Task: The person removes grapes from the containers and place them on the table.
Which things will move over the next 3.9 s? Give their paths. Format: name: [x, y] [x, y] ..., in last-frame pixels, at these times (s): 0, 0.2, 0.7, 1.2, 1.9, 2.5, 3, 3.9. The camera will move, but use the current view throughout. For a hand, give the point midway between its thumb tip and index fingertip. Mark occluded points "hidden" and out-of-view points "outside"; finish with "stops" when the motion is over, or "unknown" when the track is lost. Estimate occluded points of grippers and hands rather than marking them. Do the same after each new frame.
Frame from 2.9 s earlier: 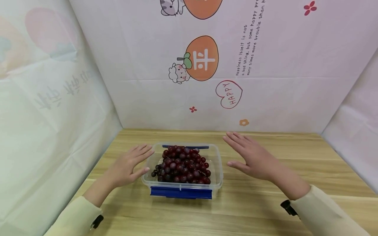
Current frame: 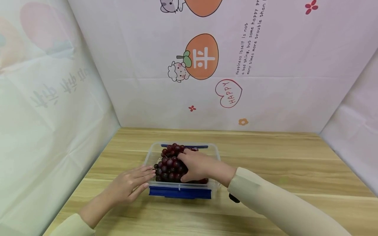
purple-red grape bunch: [176, 167] [175, 166] [175, 164] [173, 165] [173, 164] [174, 165] [177, 163] [180, 159]
right hand: [183, 169] [182, 168] [181, 168] [179, 169] [182, 170] [185, 173] [185, 167] [189, 164]

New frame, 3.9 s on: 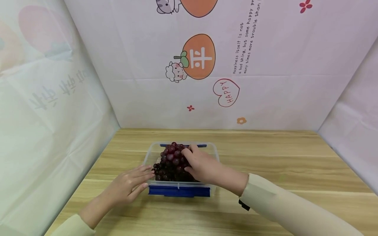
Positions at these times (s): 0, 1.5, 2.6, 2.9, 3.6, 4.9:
purple-red grape bunch: [178, 158] [209, 132] [242, 136] [240, 140] [239, 149] [242, 154]
right hand: [187, 163] [219, 135] [251, 134] [248, 138] [243, 143] [247, 147]

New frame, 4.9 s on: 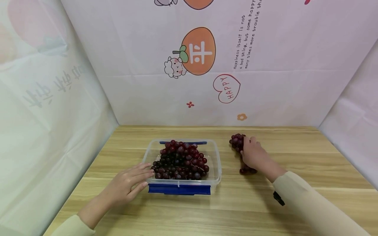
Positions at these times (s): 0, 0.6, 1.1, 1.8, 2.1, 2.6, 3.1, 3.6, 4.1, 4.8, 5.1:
red grape bunch: [190, 151] [190, 151] [190, 151] [190, 151] [190, 151] [190, 151] [190, 151] [190, 151] [183, 149] stops
right hand: [248, 144] [247, 144] [247, 140] [236, 130] [223, 131] [204, 145] [195, 155] [191, 153] [189, 151] [185, 154] [184, 154]

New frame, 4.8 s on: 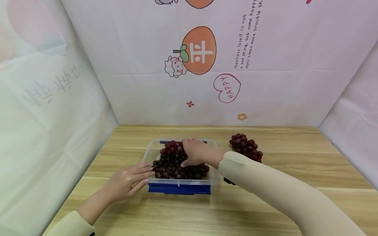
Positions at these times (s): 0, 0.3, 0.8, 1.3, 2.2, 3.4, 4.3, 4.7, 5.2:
red grape bunch: [181, 149] [180, 150] [179, 150] [179, 150] [178, 149] [181, 145] [200, 132] [216, 126] [246, 120]
right hand: [185, 154] [184, 153] [184, 153] [186, 153] [185, 152] [189, 145] [204, 130] [221, 124] [251, 119]

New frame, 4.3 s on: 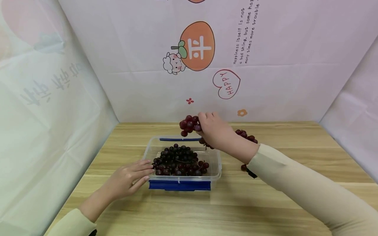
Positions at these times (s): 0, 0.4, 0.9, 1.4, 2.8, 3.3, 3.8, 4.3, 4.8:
red grape bunch: [198, 128] [214, 122] [244, 115] [270, 119] [289, 150] stops
right hand: [203, 127] [220, 120] [251, 115] [277, 116] [297, 142] unknown

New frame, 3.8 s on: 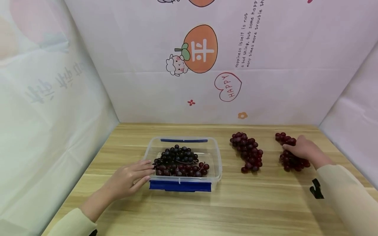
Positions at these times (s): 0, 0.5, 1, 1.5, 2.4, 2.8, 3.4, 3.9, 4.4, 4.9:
black grape bunch: [177, 156] [177, 156] [177, 156] [177, 156] [177, 156] [171, 157] [169, 158] [169, 159] [168, 159] [170, 154]
right hand: [295, 144] [269, 125] [222, 131] [194, 152] [180, 151] [177, 153] [175, 156] [176, 156] [177, 157] [177, 152]

